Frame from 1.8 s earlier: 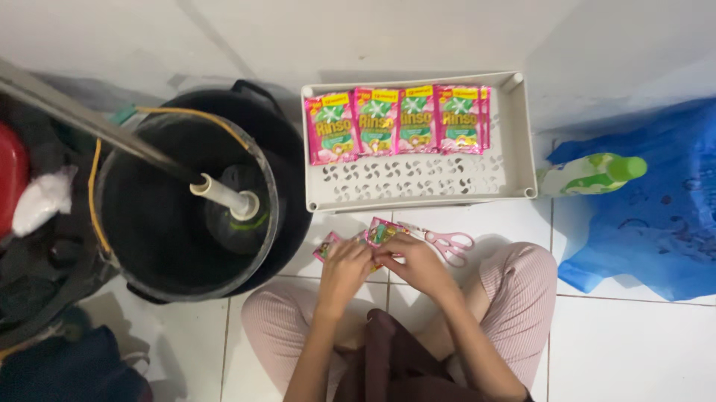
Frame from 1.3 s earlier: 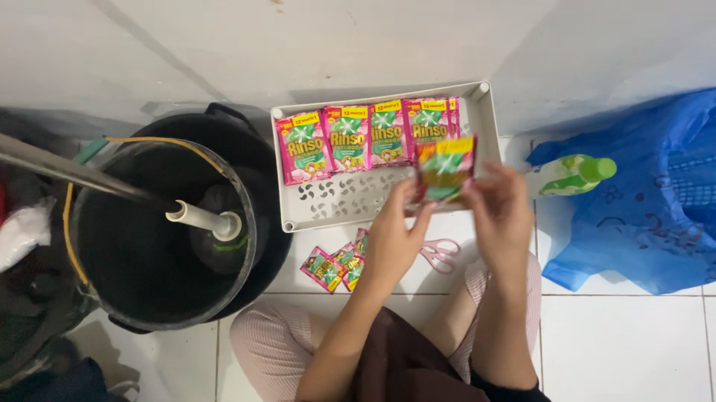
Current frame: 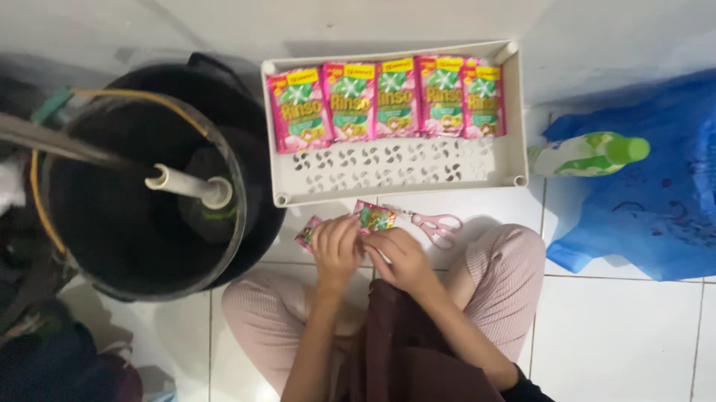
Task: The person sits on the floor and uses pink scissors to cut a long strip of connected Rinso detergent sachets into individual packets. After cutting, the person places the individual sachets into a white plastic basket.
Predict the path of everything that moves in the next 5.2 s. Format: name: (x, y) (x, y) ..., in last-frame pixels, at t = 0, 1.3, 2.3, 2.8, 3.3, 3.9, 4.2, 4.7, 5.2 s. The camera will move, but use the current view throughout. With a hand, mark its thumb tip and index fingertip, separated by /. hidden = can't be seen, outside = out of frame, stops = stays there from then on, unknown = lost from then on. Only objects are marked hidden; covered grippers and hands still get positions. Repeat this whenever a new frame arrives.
pink Rinso detergent sachet: hidden (353, 232) (484, 95) (485, 93) (485, 93) (485, 93) hidden hidden hidden
pink Rinso detergent sachet: (375, 217) (375, 217) (375, 217) (373, 218) (379, 242) (507, 123) (495, 87) (488, 111) (488, 111)
pink Rinso detergent sachet: (310, 236) (310, 236) (310, 236) (310, 236) (310, 236) (310, 236) (310, 236) (322, 252) (335, 267)
left hand: (357, 223)/(357, 213) (351, 228)/(353, 223) (477, 137)/(480, 116) (370, 230)/(363, 212) (377, 236)/(371, 228) (490, 135)/(479, 99) (480, 109)/(481, 80) (316, 248)/(306, 231) (333, 257)/(324, 248)
right hand: (370, 250)/(370, 238) (350, 252)/(368, 237) (501, 126)/(506, 99) (375, 238)/(381, 221) (395, 238)/(389, 216) (500, 148)/(527, 119) (498, 116)/(513, 79) (343, 268)/(338, 257) (330, 263)/(332, 248)

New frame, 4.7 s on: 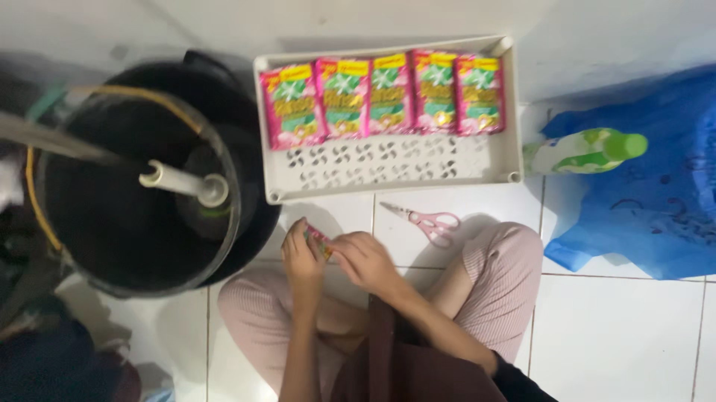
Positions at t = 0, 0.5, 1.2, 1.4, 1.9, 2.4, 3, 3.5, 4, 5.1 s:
pink Rinso detergent sachet: (319, 242) (332, 258) (373, 109) (309, 96) (340, 87) (367, 109) stops
green and white bottle: (582, 152) (582, 152) (582, 152) (582, 152) (582, 152) (582, 152) (595, 182) (637, 172) (276, 152) (271, 184)
left hand: (313, 238)/(303, 220) (331, 248)/(322, 238) (318, 156)/(306, 123) (281, 140)/(276, 106) (327, 139)/(332, 106) (571, 228)/(597, 207) (642, 205)/(644, 160) (526, 228)/(513, 172) (325, 213)/(288, 178) (414, 232)/(410, 213)
right hand: (338, 257)/(334, 246) (327, 253)/(330, 238) (381, 137)/(412, 86) (319, 115)/(339, 65) (349, 113)/(352, 81) (595, 200)/(652, 197) (590, 193)/(609, 179) (590, 223)/outside (275, 215)/(316, 140) (426, 204)/(459, 168)

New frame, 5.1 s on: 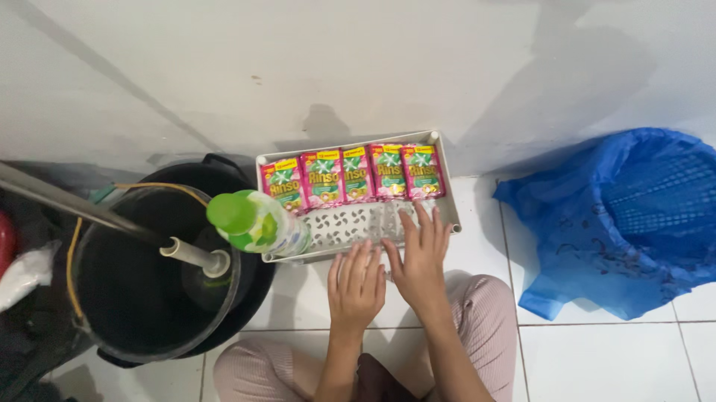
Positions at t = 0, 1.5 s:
left hand: (378, 267)/(372, 249) (391, 221)/(379, 199)
right hand: (383, 243)/(403, 212) (401, 221)/(407, 195)

